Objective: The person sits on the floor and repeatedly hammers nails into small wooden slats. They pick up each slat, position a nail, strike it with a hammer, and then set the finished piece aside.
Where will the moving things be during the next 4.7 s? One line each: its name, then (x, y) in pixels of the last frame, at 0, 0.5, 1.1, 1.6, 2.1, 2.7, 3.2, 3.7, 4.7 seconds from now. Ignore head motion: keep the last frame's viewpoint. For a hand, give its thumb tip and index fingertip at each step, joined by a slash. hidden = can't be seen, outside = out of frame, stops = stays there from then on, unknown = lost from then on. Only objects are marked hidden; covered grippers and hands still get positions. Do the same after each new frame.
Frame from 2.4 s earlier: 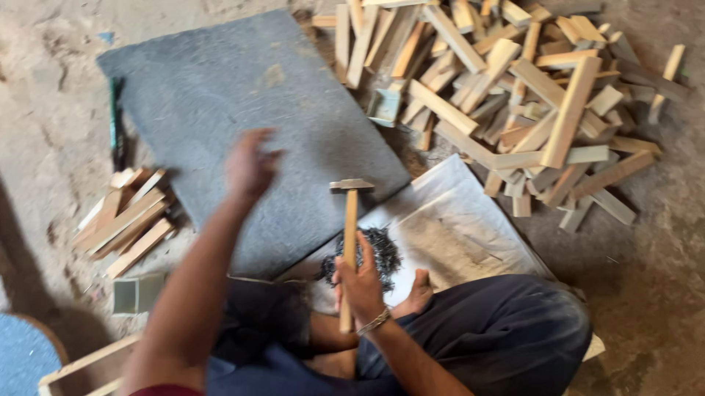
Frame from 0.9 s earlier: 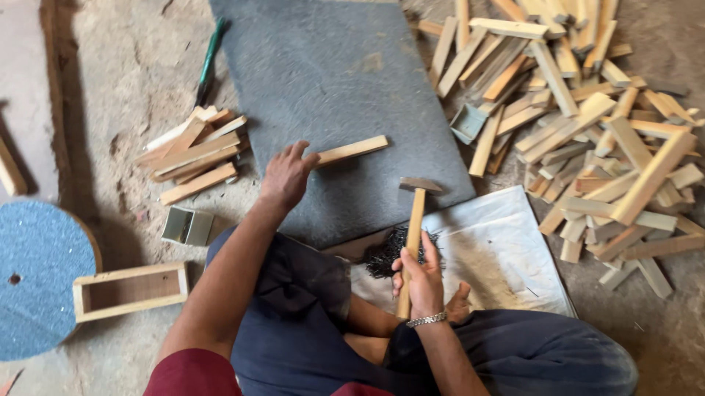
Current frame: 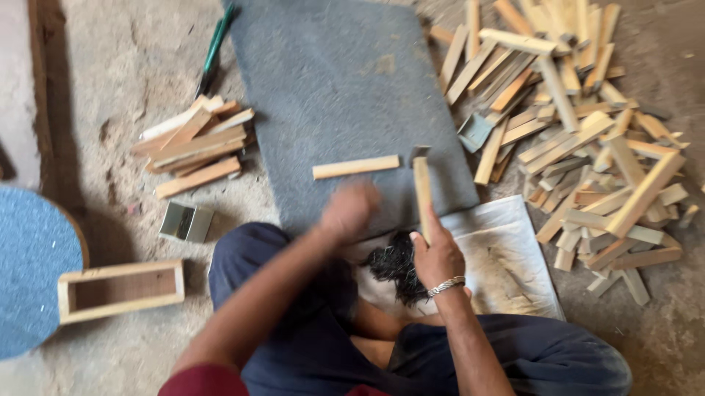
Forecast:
wooden-handled hammer: (424, 198) (432, 204) (443, 217) (443, 217) (442, 217) (442, 214) (434, 192) (433, 166) (424, 224)
pale wooden slat: (356, 167) (356, 167) (356, 167) (356, 167) (356, 167) (349, 168) (344, 168) (339, 171) (340, 172)
left hand: (366, 213)/(374, 206) (399, 266)/(391, 261) (394, 235)/(398, 230) (390, 183)/(392, 185) (384, 158)/(383, 155) (385, 159)/(387, 155) (391, 162)/(392, 152) (387, 168)/(381, 131) (382, 167)/(389, 145)
right hand: (413, 234)/(430, 200) (420, 243)/(440, 213) (433, 239)/(447, 216) (433, 240)/(445, 218) (433, 240)/(444, 218) (433, 238)/(444, 217) (426, 235)/(445, 202) (426, 227)/(446, 197) (421, 266)/(435, 233)

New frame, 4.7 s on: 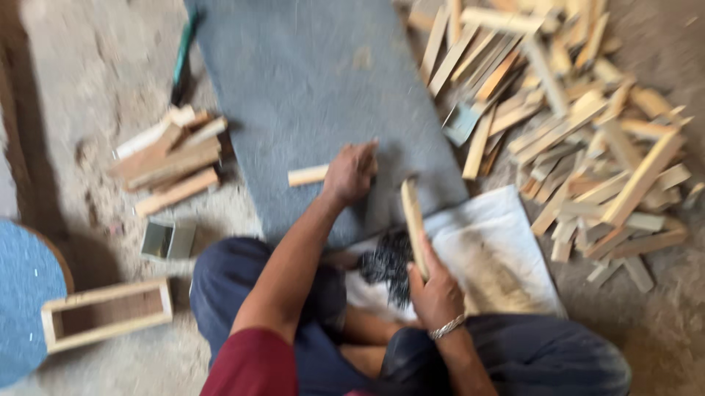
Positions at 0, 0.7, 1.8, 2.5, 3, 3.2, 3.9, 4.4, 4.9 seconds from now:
wooden-handled hammer: (414, 225) (424, 218) (409, 221) (420, 217) (427, 219) (429, 217) (428, 212) (400, 194) (396, 195)
pale wooden slat: (328, 173) (341, 163) (329, 178) (329, 178) (329, 178) (329, 178) (326, 179) stops
left hand: (371, 167)/(377, 143) (320, 179)/(295, 169) (394, 280)/(392, 276) (381, 252)/(383, 237) (371, 196)/(372, 195) (372, 170)/(377, 162) (373, 161)/(375, 160) (379, 170)/(372, 138) (375, 169)/(362, 132)
right hand: (411, 268)/(425, 235) (414, 263)/(432, 229) (399, 261)/(416, 227) (408, 252)/(435, 221) (413, 253)/(435, 225) (414, 251)/(437, 223) (413, 249)/(436, 219) (399, 242)/(413, 207) (399, 246)/(410, 213)

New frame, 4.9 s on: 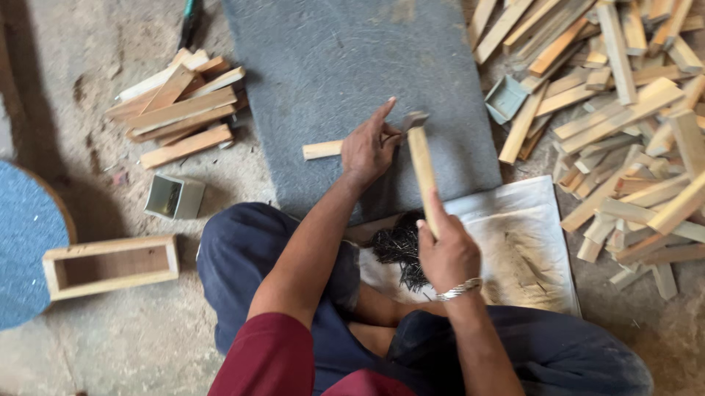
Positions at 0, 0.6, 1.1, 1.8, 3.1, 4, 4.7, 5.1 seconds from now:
wooden-handled hammer: (423, 171) (437, 196) (441, 222) (439, 238) (434, 201) (450, 219) (429, 193) (441, 206)
pale wooden slat: (342, 147) (346, 143) (195, 118) (204, 118) stops
yellowish wooden slat: (522, 123) (522, 123) (522, 123) (537, 125) (354, 155) (365, 159) (359, 154) (359, 154)
left hand: (399, 139)/(391, 95) (396, 148)/(401, 109) (301, 104)/(288, 80) (513, 146)/(513, 143) (377, 236)/(382, 225) (357, 159)/(361, 158) (400, 258)/(398, 255) (406, 263)/(396, 256)
right hand: (420, 227)/(435, 192) (428, 246)/(450, 212) (424, 246)/(447, 219) (427, 255)/(441, 229) (417, 239)/(444, 206) (440, 240)/(452, 218) (413, 237)/(445, 208) (418, 242)/(446, 216)

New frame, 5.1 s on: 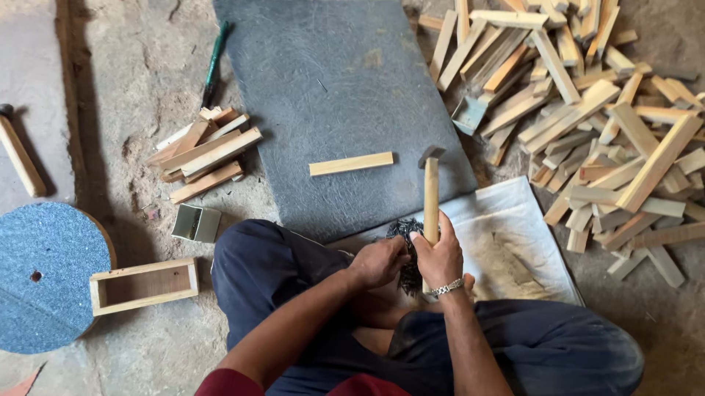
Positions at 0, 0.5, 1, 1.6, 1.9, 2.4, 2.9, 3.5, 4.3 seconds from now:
wooden-handled hammer: (431, 200) (437, 197) (444, 199) (445, 196) (435, 183) (422, 157) (449, 143) (428, 195) (433, 201)
yellowish wooden slat: (351, 164) (351, 164) (351, 164) (354, 157) (351, 156) (350, 156) (352, 157) (349, 159) (363, 147)
left hand: (408, 260)/(399, 255) (392, 223)/(396, 219) (393, 148)/(394, 145) (395, 150)/(396, 144) (395, 151)/(400, 144) (396, 154)/(384, 120) (397, 164)/(379, 121) (391, 162)/(398, 138) (345, 159)/(334, 142)
right hand: (413, 235)/(437, 210) (418, 228)/(434, 210) (426, 225)/(434, 210) (429, 220)/(435, 207) (423, 218)/(450, 189) (414, 207)/(430, 175) (430, 212)/(453, 184) (420, 236)/(439, 204) (419, 238)/(441, 205)

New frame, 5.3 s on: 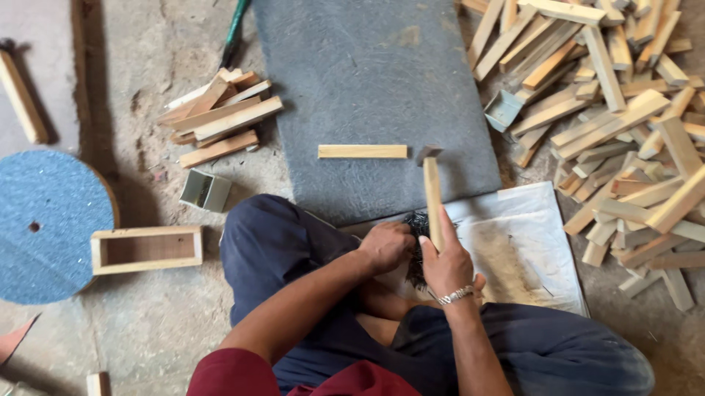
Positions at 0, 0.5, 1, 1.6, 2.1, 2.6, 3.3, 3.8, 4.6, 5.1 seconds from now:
wooden-handled hammer: (433, 198) (442, 192) (447, 195) (449, 192) (452, 190) (450, 188) (448, 159) (469, 152) (445, 214) (428, 244)
yellowish wooden slat: (362, 152) (362, 152) (362, 152) (362, 152) (361, 149) (359, 147) (358, 151) (360, 153) (300, 125) (232, 109)
left hand: (407, 254)/(405, 249) (407, 246)/(412, 241) (400, 247)/(406, 231) (396, 169)/(397, 165) (405, 143)/(407, 136) (405, 147)/(409, 141) (405, 156)/(396, 113) (397, 160)/(390, 111) (297, 138)/(307, 119) (523, 160)/(520, 156)
right hand: (420, 236)/(443, 202) (427, 237)/(453, 206) (429, 232)/(456, 202) (431, 231)/(459, 200) (434, 233)/(464, 202) (433, 228)/(461, 196) (432, 223)/(456, 193) (441, 222)/(469, 196) (429, 243)/(451, 218) (420, 238)/(438, 218)

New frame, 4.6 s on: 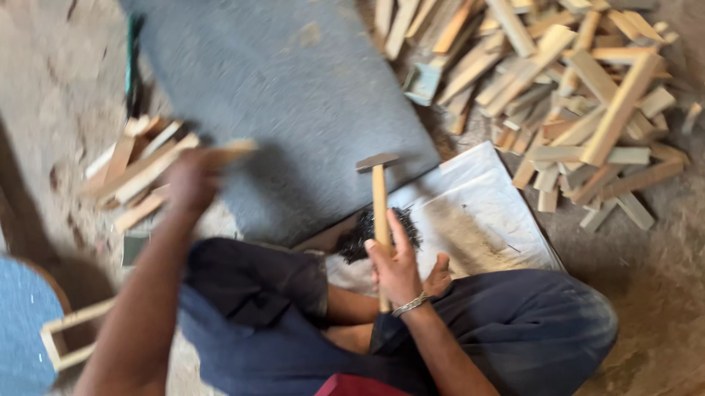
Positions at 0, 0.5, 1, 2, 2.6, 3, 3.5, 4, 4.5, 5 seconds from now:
wooden-handled hammer: (380, 209) (371, 243) (375, 226) (360, 180) (366, 193) (382, 193) (362, 186) (375, 188) (367, 182) (341, 175)
yellowish wooden slat: (220, 154) (140, 157) stops
orange-edged wooden slat: (459, 119) (459, 119) (458, 126) (281, 174) (281, 174) (281, 174) (281, 174) (276, 173) (270, 170) (265, 171)
left hand: (218, 170)/(221, 148) (451, 131)/(447, 128) (436, 124)/(444, 132) (346, 246)/(346, 235) (365, 248)/(364, 248) (328, 192)/(327, 188) (318, 159)/(320, 154) (321, 150)/(323, 142) (321, 150)/(324, 143) (325, 154)/(301, 117)
right hand: (370, 243)/(390, 210) (358, 241)/(377, 213) (363, 240)/(381, 214) (356, 227)/(370, 185) (360, 236)/(377, 197) (371, 230)/(389, 193) (359, 231)/(374, 193) (362, 226)/(383, 190) (359, 223)/(377, 185) (346, 225)/(355, 183)

